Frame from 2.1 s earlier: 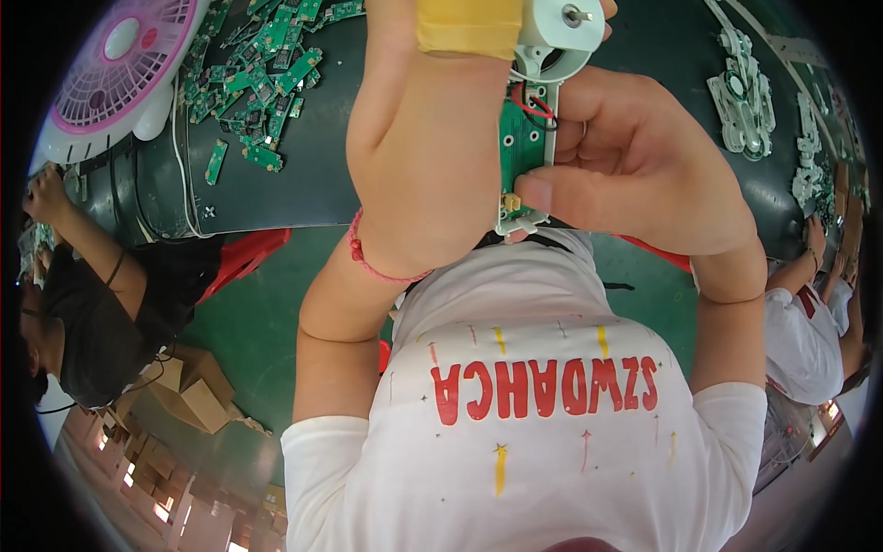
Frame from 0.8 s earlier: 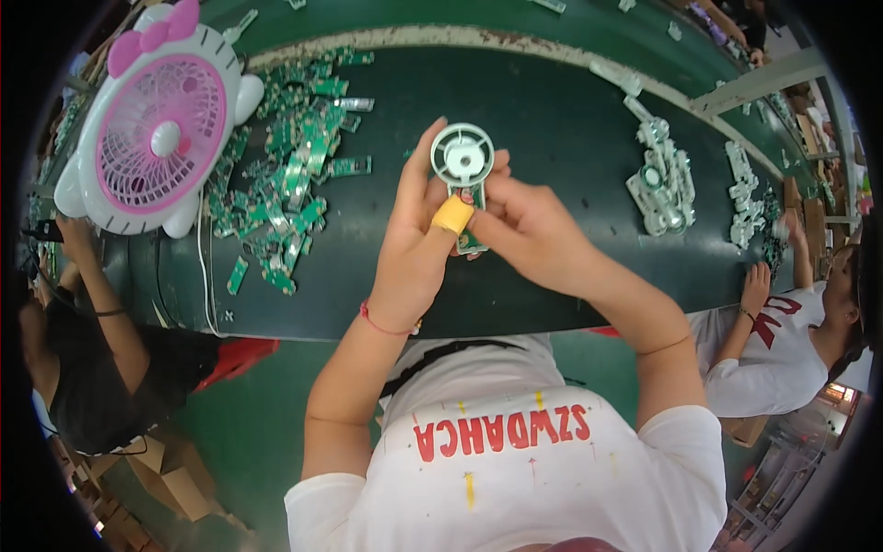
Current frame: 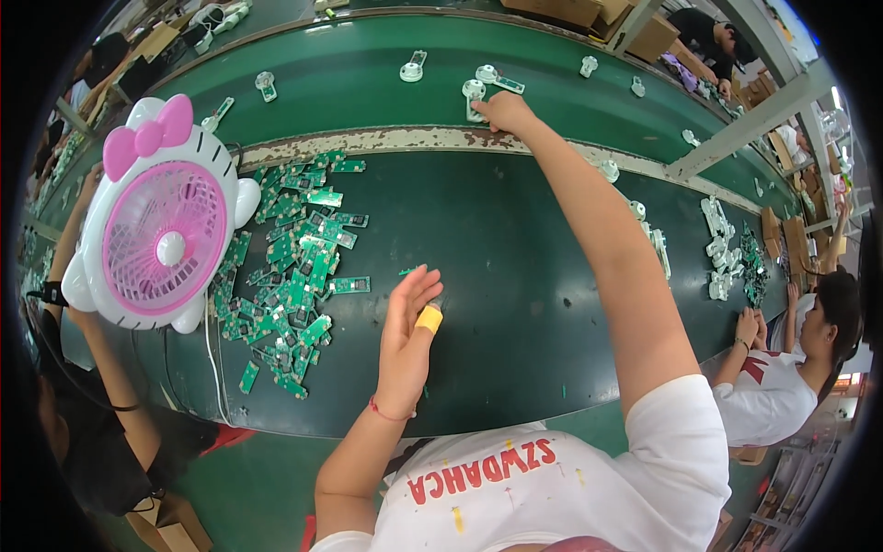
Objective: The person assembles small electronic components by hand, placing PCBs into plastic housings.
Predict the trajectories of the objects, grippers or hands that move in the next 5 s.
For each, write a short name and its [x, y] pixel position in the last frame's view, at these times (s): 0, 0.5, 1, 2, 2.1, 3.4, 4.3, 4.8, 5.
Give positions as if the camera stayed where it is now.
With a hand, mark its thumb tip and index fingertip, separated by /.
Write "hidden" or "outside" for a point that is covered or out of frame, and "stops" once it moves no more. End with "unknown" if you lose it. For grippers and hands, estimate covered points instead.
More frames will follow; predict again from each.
white fan housing with fitted circuit board: [475, 99] [451, 99] [451, 99] [406, 94] [413, 99] hidden hidden hidden hidden
white plastic fan housing with motor: [588, 66] [588, 66] [563, 73] [448, 330] [449, 333] [499, 361] [480, 405] [480, 411] [479, 415]
small green circuit board: hidden hidden hidden hidden hidden [315, 319] [465, 366] [474, 379] [474, 380]
left hand: [430, 314]/[422, 269] [470, 339]/[482, 310] [473, 341]/[485, 312] [465, 338]/[464, 304] [466, 340]/[467, 307] [306, 332]/[311, 309] [450, 379]/[474, 356] [442, 391]/[473, 361] [441, 392]/[473, 362]
right hand: [468, 102]/[486, 120] [561, 80]/[574, 67] [544, 84]/[545, 80] [414, 117]/[407, 113] [431, 118]/[420, 115] [497, 336]/[492, 340] [485, 380]/[483, 376] [484, 381]/[493, 368] [484, 382]/[493, 373]

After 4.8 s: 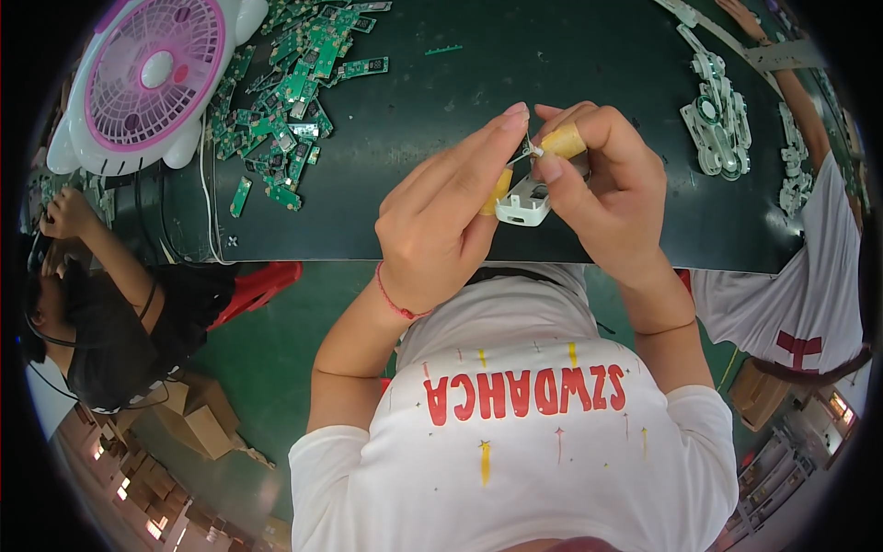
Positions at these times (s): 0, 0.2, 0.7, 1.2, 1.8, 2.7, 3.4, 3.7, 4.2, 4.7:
white plastic fan housing with motor: [526, 201] [524, 205] [520, 221] [532, 220] [552, 212] [509, 196] [502, 141] [504, 137] [512, 115] [501, 23]
small green circuit board: [520, 157] [521, 159] [523, 173] [540, 165] [564, 177] [496, 155] [525, 183] [517, 172] [523, 147] [516, 40]
left hand: [473, 181]/[522, 118] [471, 182]/[521, 116] [476, 184]/[520, 121] [477, 198]/[533, 133] [486, 168]/[499, 121] [503, 147]/[526, 121] [509, 138]/[486, 68] [504, 131]/[482, 58] [496, 115]/[487, 55] [498, 91]/[409, 32]
right hand: [534, 163]/[549, 145] [534, 164]/[550, 150] [533, 174]/[550, 159] [535, 174]/[546, 154] [516, 173]/[503, 151] [554, 155]/[525, 142] [544, 157]/[534, 131] [528, 161]/[530, 120] [521, 153]/[541, 105] [504, 62]/[509, 84]

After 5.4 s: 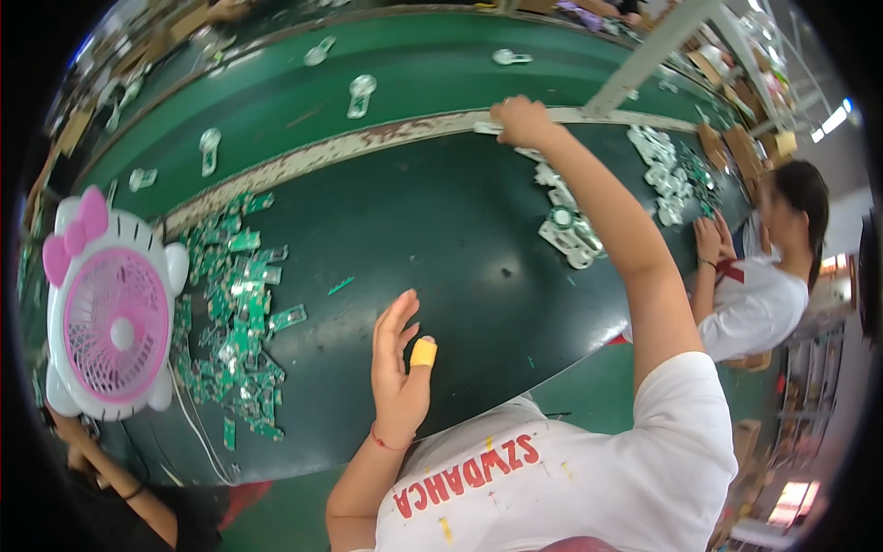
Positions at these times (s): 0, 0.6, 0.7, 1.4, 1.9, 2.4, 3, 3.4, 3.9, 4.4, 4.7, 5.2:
white plastic fan housing with motor: [494, 127] [418, 378] [414, 378] [423, 384] [450, 419] [450, 419] [441, 416] [435, 431] [432, 394] [409, 385] [408, 381] [408, 365]
small green circuit board: hidden hidden hidden [320, 311] [427, 363] [433, 374] [428, 372] [417, 401] [422, 345] [438, 368] [429, 364] [424, 359]
left hand: [425, 344]/[404, 296] [382, 349]/[366, 314] [398, 357]/[386, 317] [323, 328]/[329, 307] [417, 375]/[429, 349] [409, 386]/[420, 358] [411, 386]/[424, 353] [435, 388]/[421, 366] [412, 363]/[400, 317] [405, 357]/[365, 314] [404, 356]/[367, 309] [399, 354]/[372, 304]
right hand: [491, 133]/[489, 112] [401, 363]/[385, 345] [418, 361]/[406, 348] [430, 360]/[427, 353] [440, 373]/[437, 373] [440, 380]/[443, 379] [440, 383]/[441, 376] [435, 403]/[430, 400] [453, 359]/[432, 354] [437, 366]/[423, 343] [432, 362]/[421, 334] [422, 359]/[425, 327]

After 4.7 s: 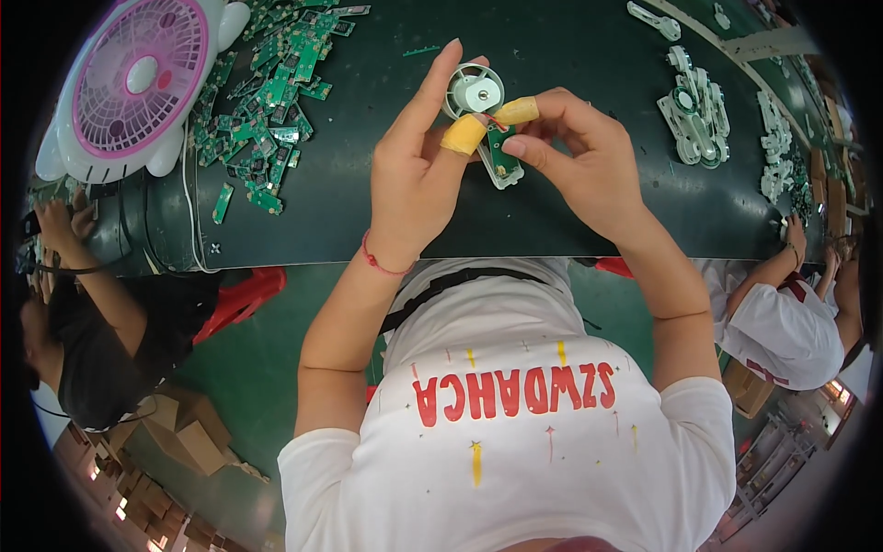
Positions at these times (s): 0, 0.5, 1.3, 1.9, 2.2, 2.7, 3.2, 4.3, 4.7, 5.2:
white plastic fan housing with motor: [486, 121] [488, 113] outside hidden hidden hidden hidden hidden hidden hidden
white plastic fan housing with motor: [655, 21] [655, 21] [595, 21] [532, 30] [510, 68] [457, 164] [499, 178] [534, 209] [533, 218] [541, 244]
small green circuit board: hidden hidden hidden hidden hidden [310, 58] [321, 58] [505, 153] [513, 162] [526, 180]
left hand: [477, 123]/[455, 46] [472, 117]/[462, 47] [504, 104]/[479, 36] [493, 119]/[493, 67] [437, 155]/[451, 113] [313, 76]/[312, 52] [317, 86]/[321, 65] [462, 163]/[506, 117] [468, 162]/[516, 130] [476, 190]/[521, 140]
right hand: [508, 148]/[507, 111] [495, 144]/[515, 104] outside [549, 46]/[542, 23] [472, 154]/[453, 138] [479, 169]/[473, 156] [507, 163]/[502, 155] [507, 161]/[510, 167] [518, 173]/[515, 174] [532, 189]/[527, 194]

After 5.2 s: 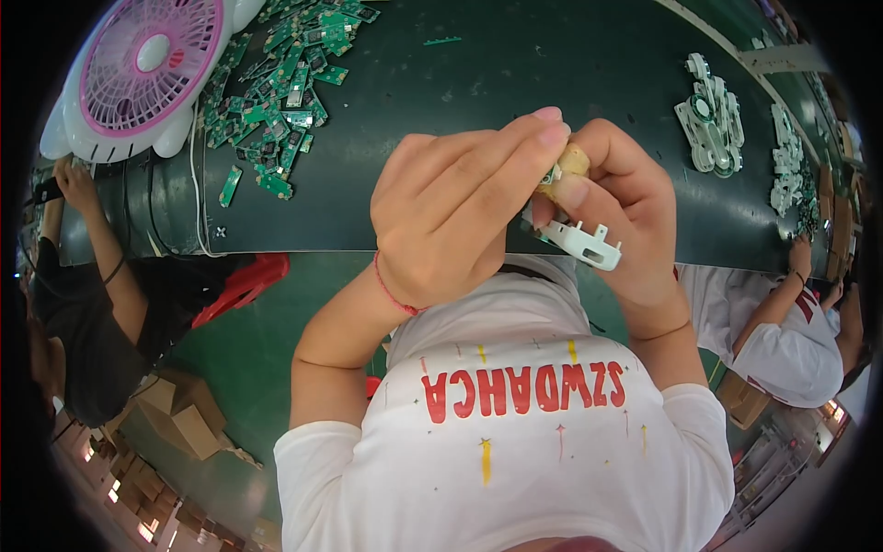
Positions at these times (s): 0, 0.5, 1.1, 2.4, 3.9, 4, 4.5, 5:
white plastic fan housing with motor: [577, 241] [559, 164] [524, 173] [506, 113] outside outside outside hidden
small green circuit board: [550, 175] [536, 114] [524, 90] [517, 143] hidden hidden hidden hidden
white plastic fan housing with motor: hidden hidden hidden [703, 128] [703, 128] [703, 128] [591, 128] [543, 103]
left hand: [497, 182]/[550, 135] [492, 134]/[485, 79] [517, 144]/[523, 104] [498, 112]/[486, 43] [549, 140]/[569, 95] [552, 142]/[573, 103] [558, 149]/[561, 88] [525, 157]/[525, 87]
right hand: [557, 185]/[551, 190] [558, 145]/[562, 135] [557, 129]/[548, 108] [520, 137]/[548, 90] [710, 99]/[727, 96] [708, 132]/[724, 116] [622, 112]/[621, 98] [550, 119]/[563, 86]

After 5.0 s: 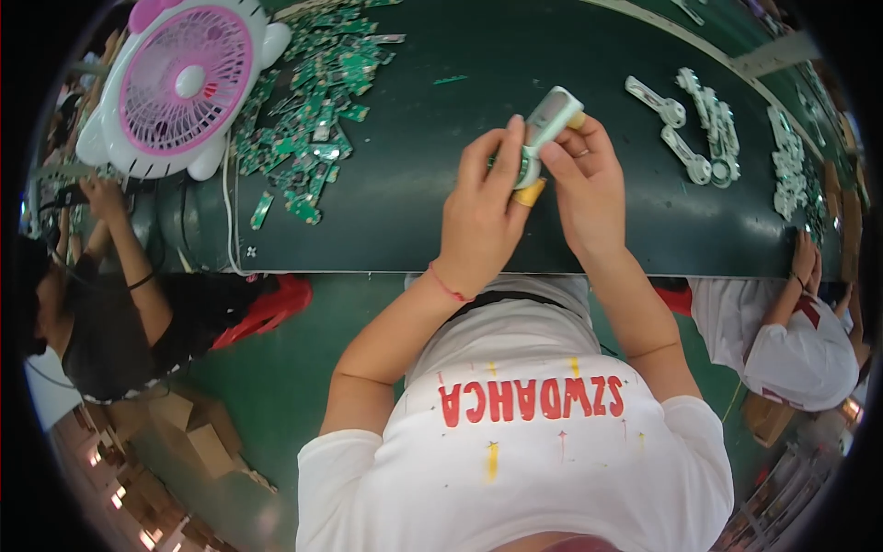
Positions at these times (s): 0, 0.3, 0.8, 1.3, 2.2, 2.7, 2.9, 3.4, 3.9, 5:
white plastic fan housing with motor: [539, 134] [539, 152] [511, 171] [491, 211] [516, 223] [524, 228] [523, 234] [533, 238] [519, 225] [508, 161]
small green circuit board: hidden hidden hidden [348, 81] [508, 176] [521, 172] [518, 178] [528, 185] [499, 177] [529, 182]
left hand: [527, 184]/[521, 121] [538, 201]/[520, 138] [347, 80]/[362, 56] [348, 95]/[355, 74] [493, 189]/[522, 145] [501, 186]/[531, 144] [500, 185]/[531, 143] [495, 199]/[534, 155] [509, 186]/[539, 193] [500, 161]/[477, 85]
right hand: [546, 148]/[557, 117] [553, 152]/[548, 134] [528, 170]/[528, 157] [508, 219]/[506, 214] [529, 184]/[524, 190] [531, 186]/[530, 193] [529, 191]/[529, 198] [532, 189]/[530, 199] [530, 196]/[526, 191] [539, 186]/[526, 148]

